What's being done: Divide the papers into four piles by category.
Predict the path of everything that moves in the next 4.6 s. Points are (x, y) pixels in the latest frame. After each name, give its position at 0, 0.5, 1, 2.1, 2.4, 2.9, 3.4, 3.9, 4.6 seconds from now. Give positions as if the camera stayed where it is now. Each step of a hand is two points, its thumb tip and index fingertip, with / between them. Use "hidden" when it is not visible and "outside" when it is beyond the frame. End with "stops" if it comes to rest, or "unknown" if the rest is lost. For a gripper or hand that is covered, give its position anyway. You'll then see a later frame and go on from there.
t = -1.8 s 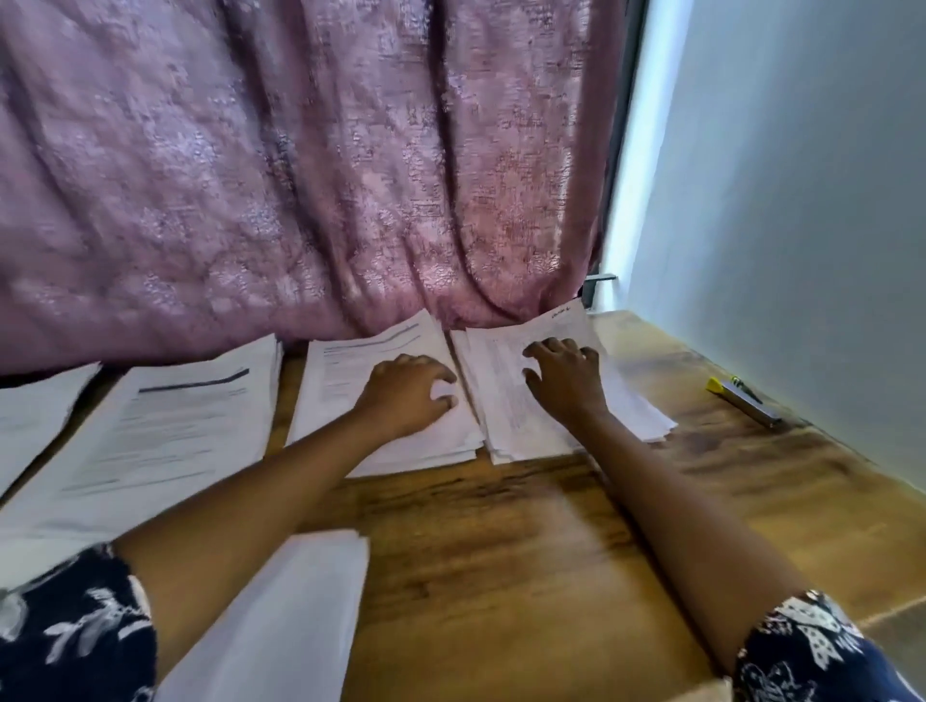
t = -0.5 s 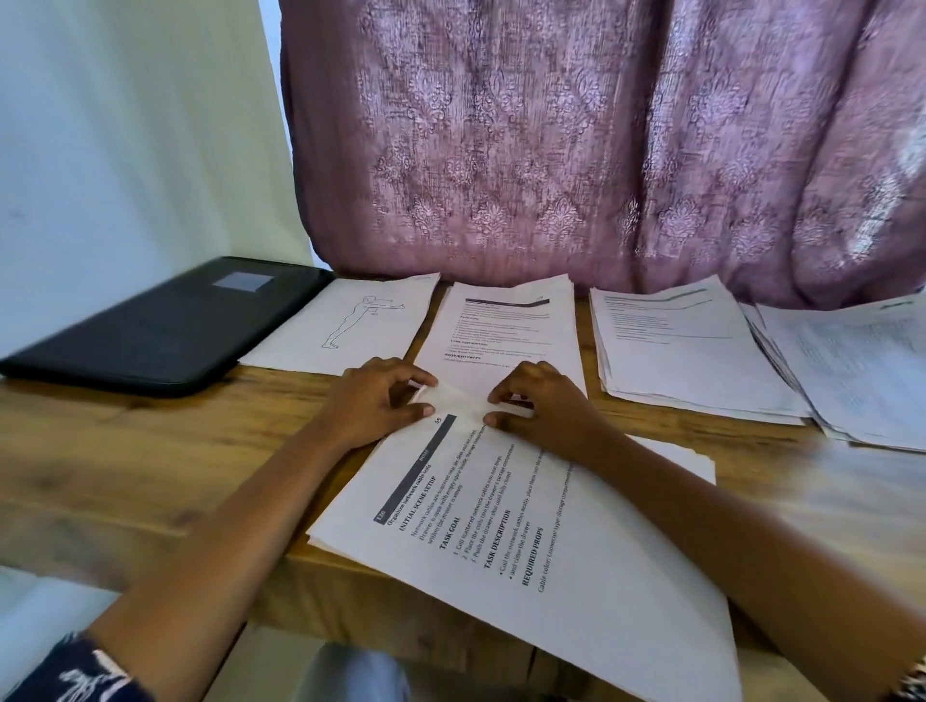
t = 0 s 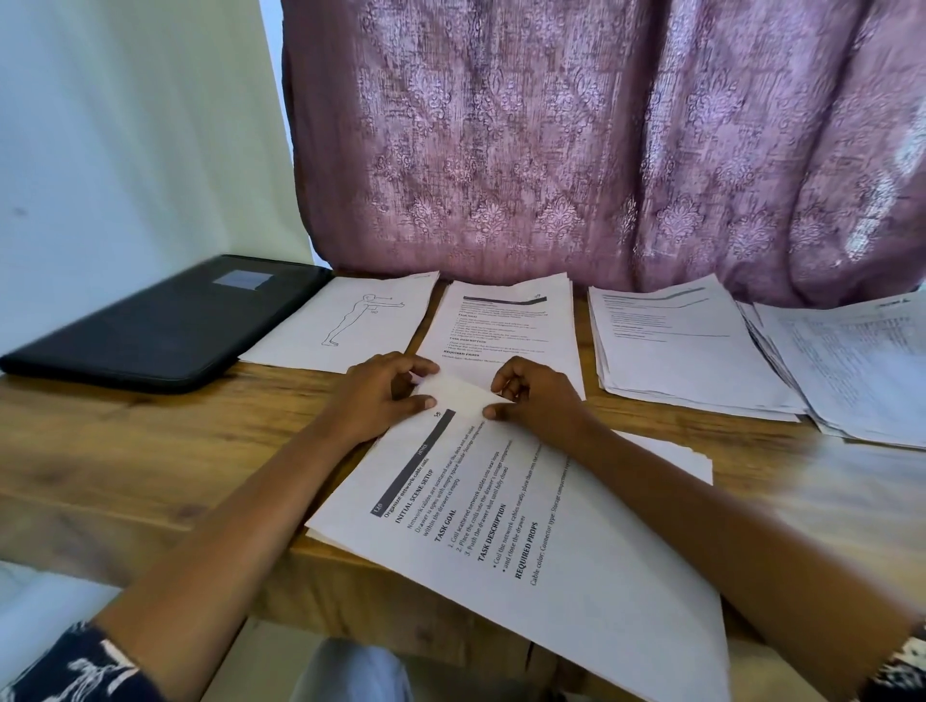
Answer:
printed sheet with black header: (528, 528) (536, 502) (539, 328) (504, 326) (503, 317) (503, 317) (503, 317) hidden hidden
printed sheet with black header: hidden hidden (526, 514) (526, 514) (526, 514) (534, 513) (534, 476) (524, 275) (504, 332)
left hand: (436, 398)/(437, 365) (434, 380)/(432, 363) (452, 327)/(441, 301) (432, 317)/(441, 302) (421, 364)/(425, 347) (434, 402)/(427, 363) (427, 401)/(421, 351) (460, 303)/(435, 269) (450, 337)/(437, 321)
right hand: (481, 410)/(494, 392) (507, 372)/(512, 370) (617, 279)/(619, 270) (546, 305)/(546, 299) (507, 373)/(506, 360) (492, 406)/(508, 395) (543, 356)/(541, 350) (597, 235)/(586, 232) (554, 327)/(580, 293)

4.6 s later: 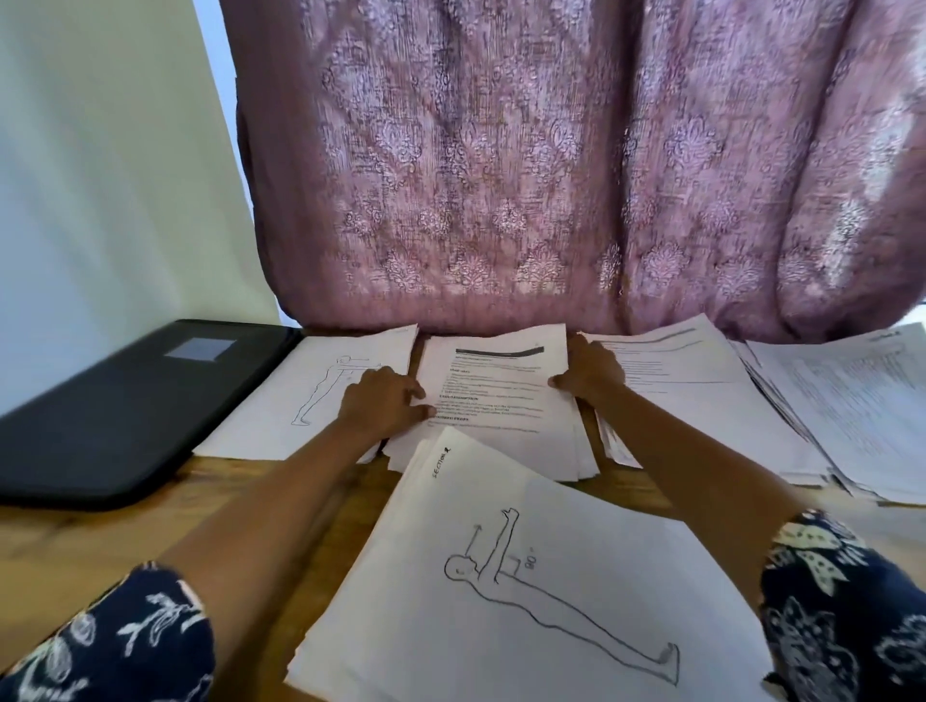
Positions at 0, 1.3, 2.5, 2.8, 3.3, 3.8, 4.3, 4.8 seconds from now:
sheet with body drawing: (535, 586) (509, 474) (334, 374) stops
sheet with dense boxed text: hidden (562, 595) (562, 595) (562, 595) (550, 584) (534, 569) (751, 383) (890, 425)
left hand: (437, 406)/(421, 387) (320, 411)/(333, 396) (347, 410)/(345, 396) (434, 527)/(416, 455) (430, 533)/(426, 473) (437, 534)/(411, 452) (698, 366)/(684, 358) (822, 388)/(785, 329)
right hand: (547, 383)/(572, 344) (530, 354)/(533, 352) (411, 372)/(414, 365) (517, 469)/(522, 447) (516, 489)/(532, 462) (538, 449)/(536, 448) (873, 306)/(873, 310) outside

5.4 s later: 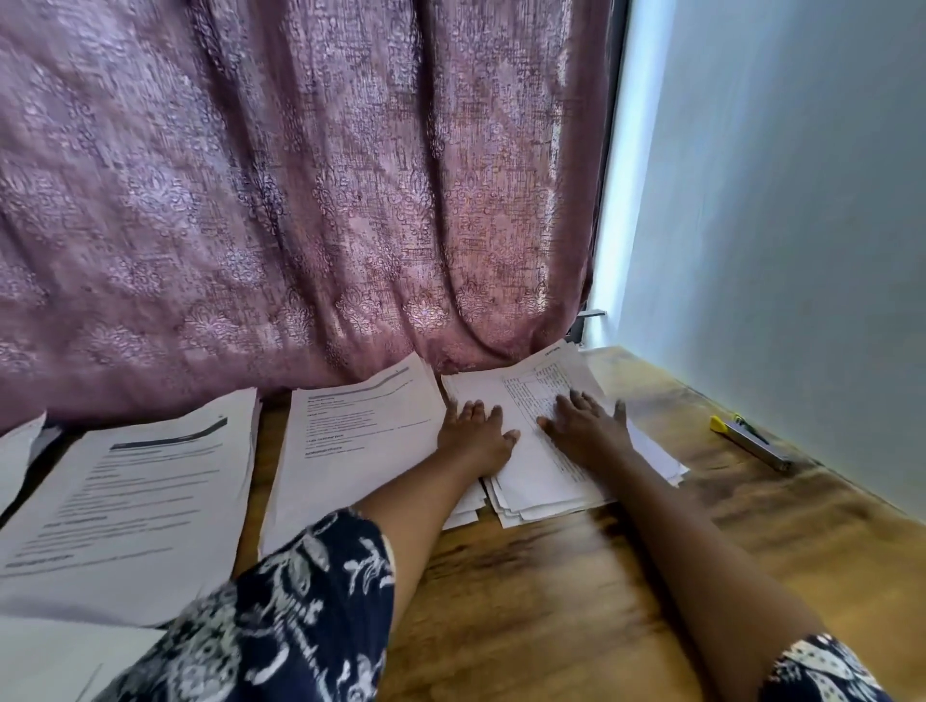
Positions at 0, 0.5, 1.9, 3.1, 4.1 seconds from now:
sheet with dense boxed text: (557, 431) (525, 431) stops
printed sheet with grey header: (58, 659) (58, 659) (143, 692) (372, 451) (365, 457)
left hand: (510, 421)/(490, 397) (115, 505)/(137, 484) outside (305, 453)/(309, 426) outside
right hand: (541, 415)/(560, 393) (268, 509)/(285, 497) (156, 513)/(170, 509) (443, 414)/(443, 398) (21, 681)/(60, 618)

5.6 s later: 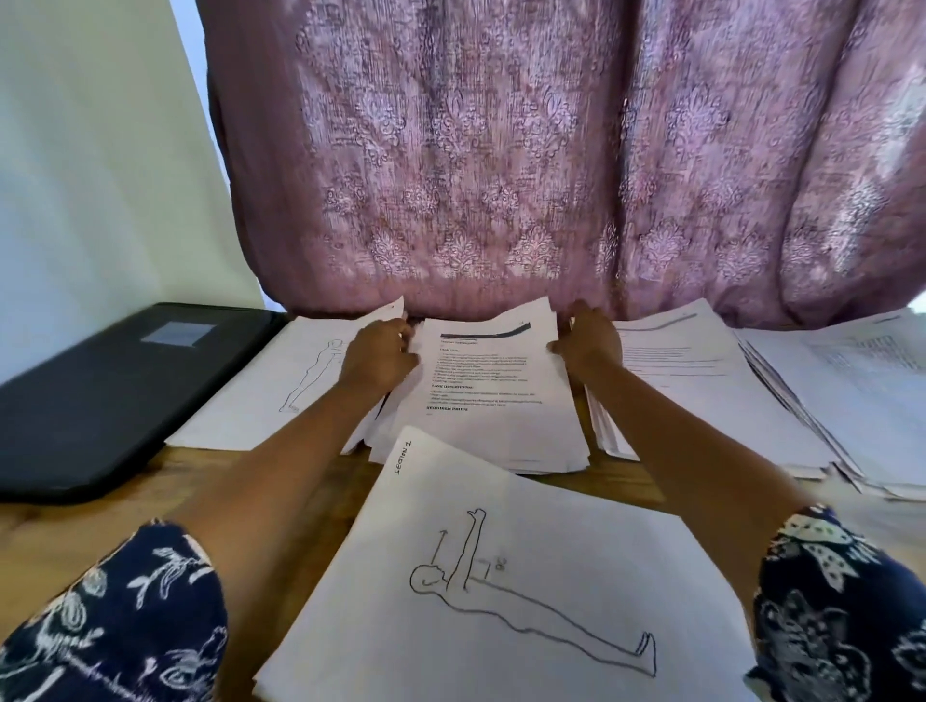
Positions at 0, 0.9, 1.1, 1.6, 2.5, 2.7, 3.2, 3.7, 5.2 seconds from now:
sheet with body drawing: (514, 593) (517, 566) (521, 526) (371, 352) (306, 381) stops
printed sheet with grey header: hidden hidden outside outside outside outside outside (545, 543) (669, 381)
left hand: (420, 355)/(411, 335) (389, 438)/(381, 434) (360, 425)/(350, 389) (248, 338)/(269, 369) (331, 430)/(325, 408) (382, 524)/(361, 465) (368, 505)/(359, 505) (433, 358)/(408, 352) (672, 414)/(630, 373)
right hand: (546, 344)/(564, 316) (501, 473)/(513, 454) (540, 420)/(549, 422) (438, 313)/(444, 317) (395, 372)/(408, 367) (468, 446)/(478, 441) (494, 499)/(518, 496) (566, 408)/(572, 426) (711, 389)/(727, 385)

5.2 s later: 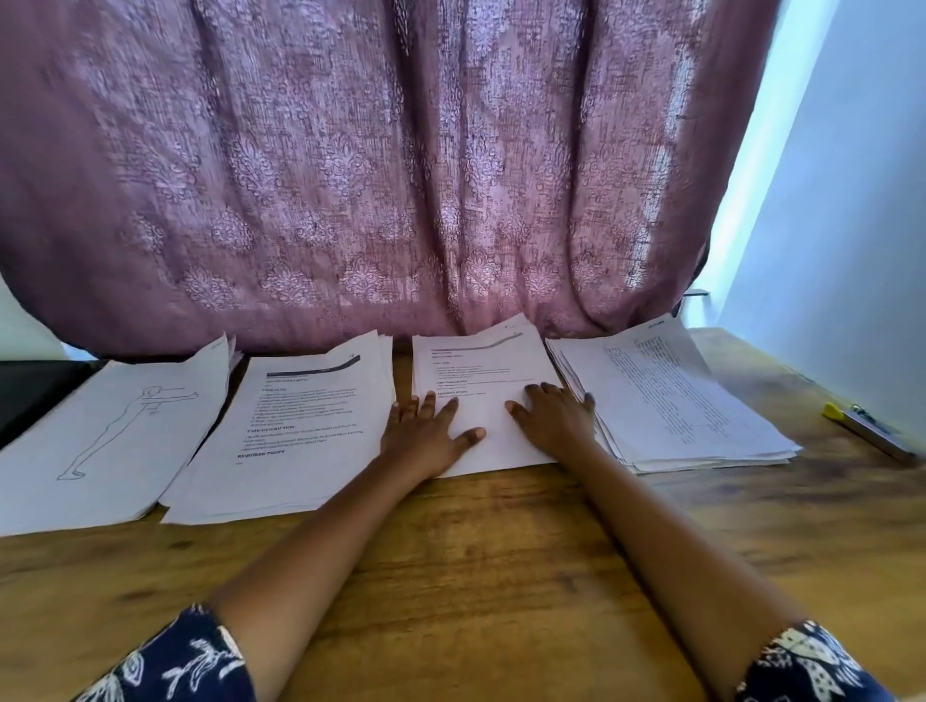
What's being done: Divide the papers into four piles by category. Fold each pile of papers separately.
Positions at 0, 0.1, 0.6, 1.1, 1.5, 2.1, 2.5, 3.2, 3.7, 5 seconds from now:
printed sheet with black header: (289, 431) (289, 431) (300, 425) (312, 412) (260, 422) stops
sheet with body drawing: (116, 437) (116, 437) (116, 437) (116, 437) (116, 437) (100, 440) (96, 433) (44, 472) (79, 424) (319, 655)
pile of body drawing sheets: (116, 441) (116, 441) (116, 441) (116, 441) (116, 441) (102, 443) (99, 435) (49, 475) (87, 426) (322, 654)
left hand: (480, 425)/(453, 391) (475, 416)/(447, 384) (350, 439)/(315, 405) (348, 419)/(316, 391) (66, 450)/(58, 426) (90, 465)/(78, 436) (86, 460)/(73, 436) outside (14, 404)/(21, 382) (313, 532)/(311, 449)
right hand: (516, 398)/(534, 392) (543, 393)/(558, 381) (584, 407)/(588, 391) (586, 381)/(587, 376) (299, 435)/(298, 420) (170, 384)/(222, 345) (179, 394)/(199, 382) (244, 416)/(277, 406) (191, 391)/(204, 363) (369, 486)/(385, 471)

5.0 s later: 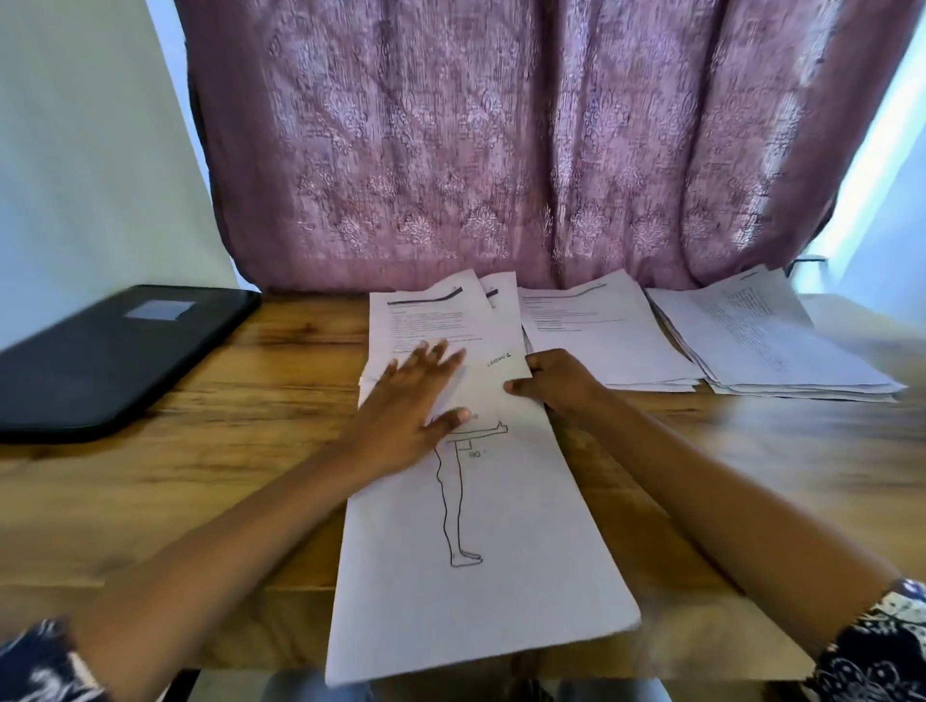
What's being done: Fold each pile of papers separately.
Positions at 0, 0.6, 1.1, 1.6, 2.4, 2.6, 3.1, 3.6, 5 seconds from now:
sheet with body drawing: hidden hidden hidden (475, 506) (475, 506) (475, 506) (466, 491) (495, 470) (402, 469)
sheet with body drawing: (470, 499) (470, 510) (470, 481) (240, 476) (203, 490) stops
pile of body drawing sheets: (470, 502) (482, 520) stops
left hand: (468, 407)/(463, 347) (475, 431)/(478, 387) (428, 367)/(372, 298) (187, 393)/(183, 390) (470, 408)/(473, 366) (479, 416)/(485, 381) (475, 411)/(486, 379) (460, 379)/(449, 333) (176, 510)/(190, 480)
right hand: (501, 387)/(510, 381) (499, 409)/(508, 358) (519, 381)/(524, 366) (347, 359)/(365, 363) (543, 345)/(536, 342) (522, 367)/(527, 369) (511, 387)/(524, 365) (535, 358)/(536, 361) (493, 391)/(483, 383)

